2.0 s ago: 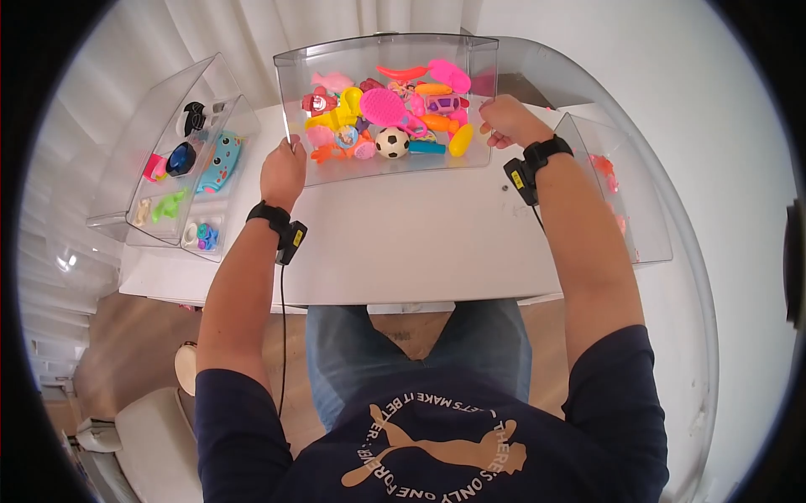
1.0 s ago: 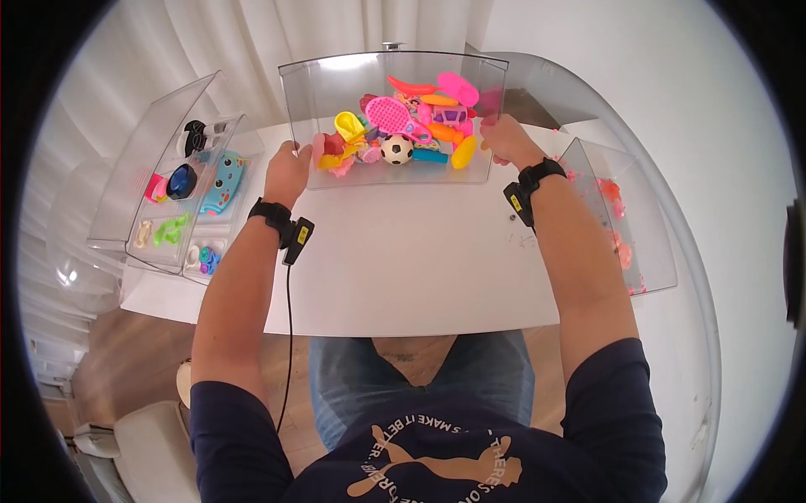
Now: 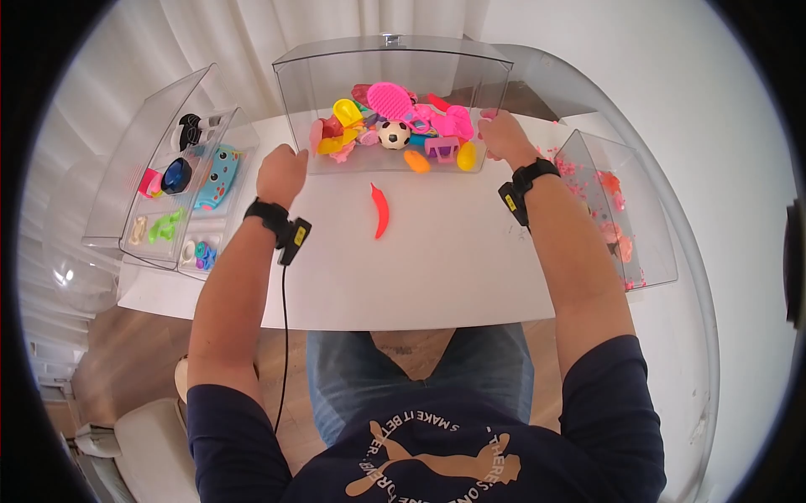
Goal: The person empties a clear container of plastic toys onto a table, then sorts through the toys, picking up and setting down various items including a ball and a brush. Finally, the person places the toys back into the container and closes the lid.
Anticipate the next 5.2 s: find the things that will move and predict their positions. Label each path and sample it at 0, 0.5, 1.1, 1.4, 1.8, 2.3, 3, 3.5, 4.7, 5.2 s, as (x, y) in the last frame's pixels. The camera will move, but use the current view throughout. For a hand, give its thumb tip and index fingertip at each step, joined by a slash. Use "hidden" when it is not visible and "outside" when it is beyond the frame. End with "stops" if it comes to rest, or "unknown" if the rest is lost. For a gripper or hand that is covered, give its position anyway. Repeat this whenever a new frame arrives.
pink hairbrush: (392, 102) (392, 102) (392, 102) (392, 102) (392, 102) (392, 102) (333, 219) (348, 221) (360, 220) (360, 220)
red toy chili pepper: (382, 211) (363, 217) (338, 224) (325, 228) (361, 228) (335, 239) stops
small soccer ball: (394, 135) (394, 135) (394, 135) (394, 135) (394, 135) (394, 135) (394, 135) (394, 135) (394, 135) (397, 166)
orange oval toy food: (417, 161) (417, 161) (417, 161) (417, 161) (417, 161) (408, 179) (422, 234) stops
left hand: (303, 152)/(288, 157) (365, 255)/(377, 231) (354, 241)/(374, 223) (359, 234)/(381, 214) (346, 250)/(358, 217) (333, 296)/(314, 268) (341, 283)/(322, 260) (346, 281)/(330, 258) (337, 283)/(326, 261) (338, 283)/(326, 264)
right hand: (481, 123)/(481, 123) (479, 132)/(483, 129) (480, 164)/(498, 174) (464, 213)/(470, 199) (442, 220)/(444, 205) (424, 188)/(411, 159) (373, 202)/(370, 193) (378, 229)/(378, 207) (381, 139)/(394, 128) (380, 153)/(391, 134)

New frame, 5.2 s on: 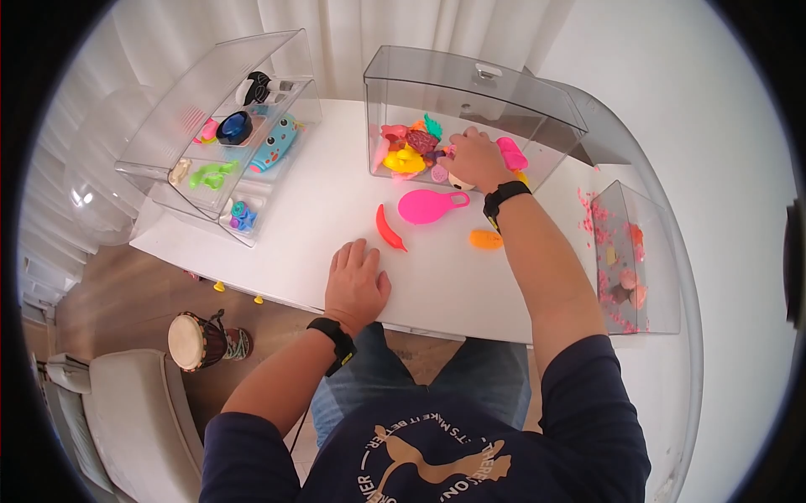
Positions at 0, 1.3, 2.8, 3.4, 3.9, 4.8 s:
small soccer ball: (460, 179) hidden (488, 242) stops
pink toy slipper: (511, 153) (511, 153) (513, 172) (512, 192) stops
right hand: (444, 162)/(456, 147) (444, 218)/(449, 203) (493, 202)/(495, 182) (508, 201)/(505, 191) (537, 208)/(531, 203) (473, 173)/(458, 163)

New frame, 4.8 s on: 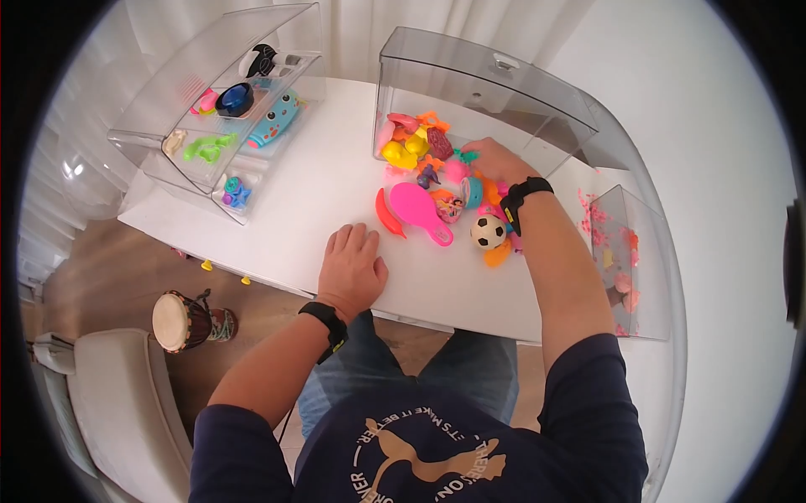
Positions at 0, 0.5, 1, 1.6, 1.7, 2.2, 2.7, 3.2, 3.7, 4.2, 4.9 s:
red toy car: (403, 123) (403, 123) (403, 123) (394, 124) (392, 128) (391, 156) (379, 173) (381, 160) stops
right hand: (477, 164)/(462, 152) (471, 186)/(461, 177) (428, 133)/(420, 115) (395, 141)/(392, 122) (394, 144)/(390, 126) (403, 172)/(390, 152) (390, 187)/(380, 168) (453, 175)/(439, 166) (446, 167)/(436, 154) (571, 153)/(576, 156) (544, 142)/(540, 138)

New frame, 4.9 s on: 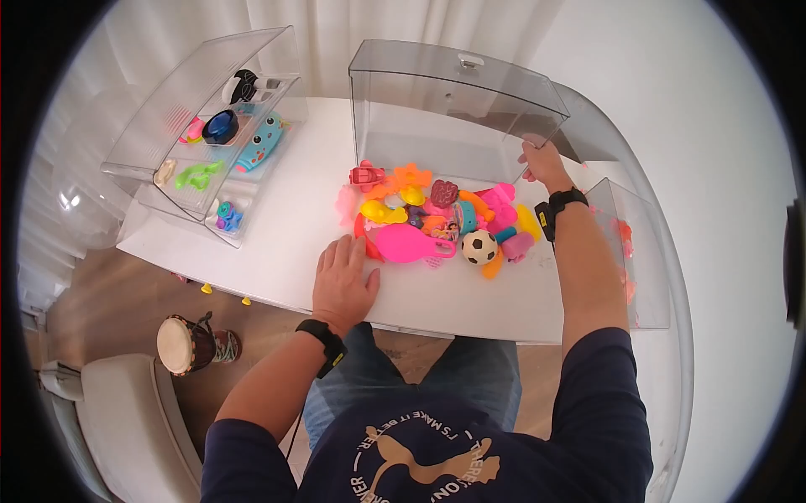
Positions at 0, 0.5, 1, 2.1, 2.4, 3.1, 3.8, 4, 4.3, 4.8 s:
large clear plastic container: (453, 111) (453, 104) (452, 100) (440, 129) (440, 130) (442, 133) stops
right hand: (525, 143)/(521, 140) (527, 127)/(522, 136) (528, 120)/(529, 129) (522, 142)/(523, 154) (523, 145)/(524, 157) (528, 165)/(528, 169) stops

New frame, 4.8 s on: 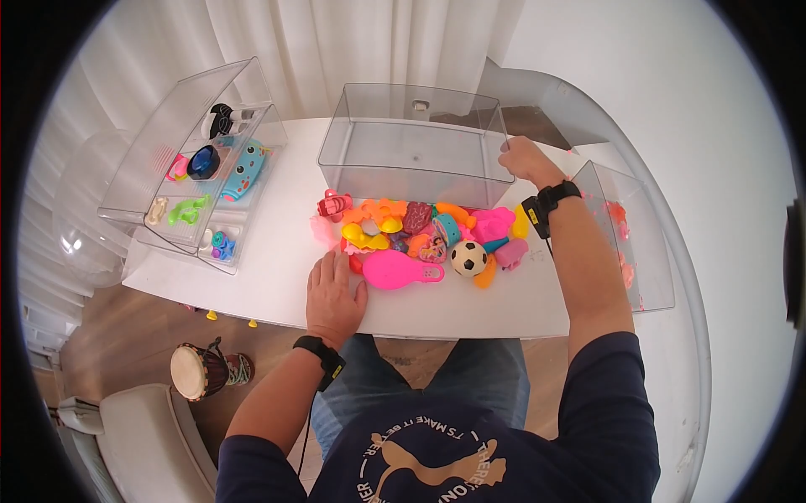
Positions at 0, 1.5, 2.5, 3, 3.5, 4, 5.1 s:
yellow toy corn: (520, 223) (520, 223) (520, 213) (526, 206) (501, 153) (413, 180) (413, 180)
right hand: (502, 157)/(507, 161) (514, 267)/(513, 242) (514, 228)/(519, 200) (525, 212)/(530, 201) (509, 160)/(504, 136) (475, 224)/(473, 216) (517, 168)/(518, 158)

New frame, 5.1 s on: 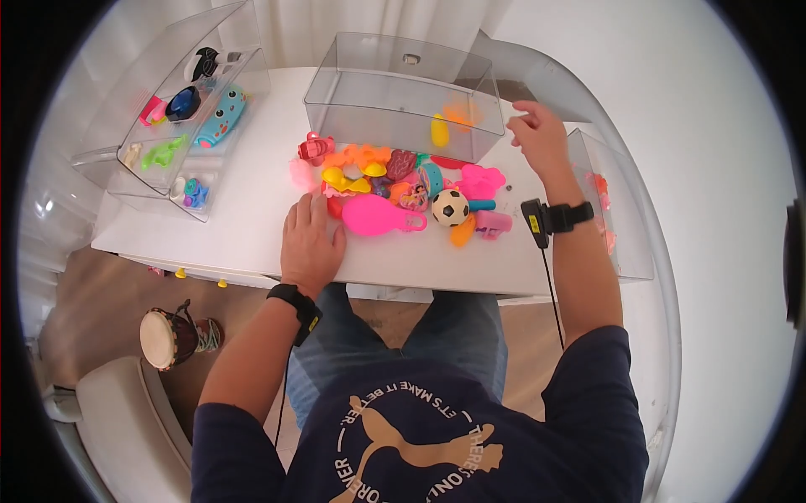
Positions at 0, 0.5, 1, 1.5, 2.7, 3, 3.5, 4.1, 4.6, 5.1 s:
pink toy slipper: (484, 177) (481, 176) (493, 169) (484, 180) (425, 271) (398, 288) (440, 230) (466, 245) (484, 247) (538, 201)
pink toy slipper: (477, 190) (477, 190) (477, 190) (477, 190) (403, 268) (380, 282) (362, 251) (393, 238) (411, 237) (361, 247)
left hand: (337, 228)/(322, 195) (337, 227)/(323, 193) (338, 228)/(323, 193) (337, 229)/(322, 193) (399, 291)/(387, 245) (397, 308)/(391, 262) (360, 262)/(365, 226) (395, 241)/(395, 218) (414, 243)/(416, 233) (366, 242)/(365, 235)
right hand: (510, 121)/(510, 112) (493, 179)/(500, 175) (504, 170)/(501, 171) (483, 186)/(487, 183) (432, 276)/(431, 268) (406, 288)/(403, 283) (447, 233)/(428, 239) (483, 243)/(479, 223) (497, 246)/(496, 228) (540, 211)/(539, 206)

